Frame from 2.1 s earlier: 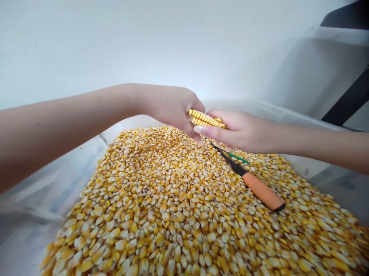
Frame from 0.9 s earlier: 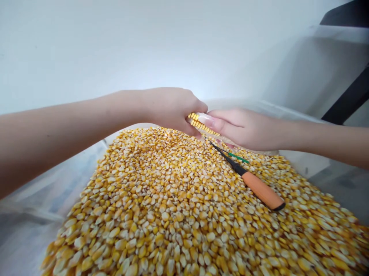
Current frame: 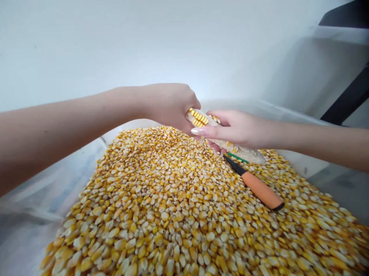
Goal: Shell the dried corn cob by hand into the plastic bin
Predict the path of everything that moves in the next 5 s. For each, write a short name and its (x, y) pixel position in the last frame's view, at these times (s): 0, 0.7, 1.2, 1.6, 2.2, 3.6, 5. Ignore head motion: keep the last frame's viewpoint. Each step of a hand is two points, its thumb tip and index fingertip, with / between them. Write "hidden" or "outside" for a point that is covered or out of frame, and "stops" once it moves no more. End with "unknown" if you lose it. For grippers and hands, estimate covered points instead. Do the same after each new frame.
dried corn cob: (211, 127) (211, 129) (216, 134) (214, 140) (222, 142) (216, 143) (212, 122)
left hand: (198, 132)/(188, 123) (199, 139)/(189, 125) (190, 133)/(191, 125) (192, 142)/(192, 129) (198, 143)/(198, 131) (188, 126)/(199, 126) (193, 123)/(189, 118)
right hand: (200, 135)/(203, 137) (199, 145)/(196, 130) (202, 148)/(196, 135) (207, 159)/(195, 135) (222, 158)/(207, 152) (214, 158)/(200, 151) (201, 139)/(206, 128)

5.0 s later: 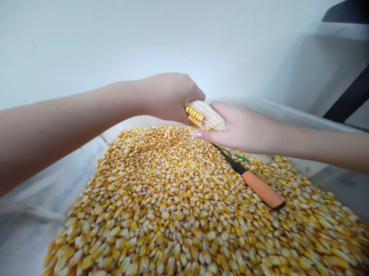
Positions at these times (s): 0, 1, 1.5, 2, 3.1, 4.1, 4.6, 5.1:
dried corn cob: (212, 120) (210, 125) (203, 128) (209, 114) (213, 120) (215, 118) (213, 115) (210, 114)
left hand: (193, 121)/(189, 116) (190, 124)/(188, 117) (182, 136)/(171, 130) (196, 122)/(188, 118) (208, 117)/(197, 126) (214, 111)/(199, 127) (214, 106)/(200, 123) (212, 92)/(191, 119)
right hand: (201, 137)/(205, 126) (205, 143)/(200, 130) (220, 148)/(210, 139) (215, 134)/(218, 128) unknown

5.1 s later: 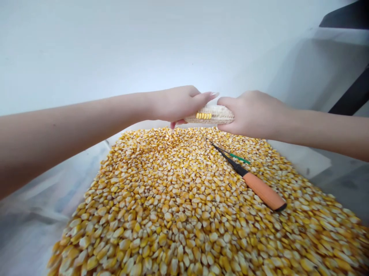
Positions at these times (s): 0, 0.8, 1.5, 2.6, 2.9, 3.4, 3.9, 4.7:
dried corn cob: (214, 116) (214, 113) (283, 103) hidden hidden hidden hidden hidden
left hand: (218, 95)/(196, 121) (221, 117)/(202, 127) unknown
right hand: (218, 125)/(223, 113) (218, 120)/(223, 117) (299, 138)/(256, 131) unknown

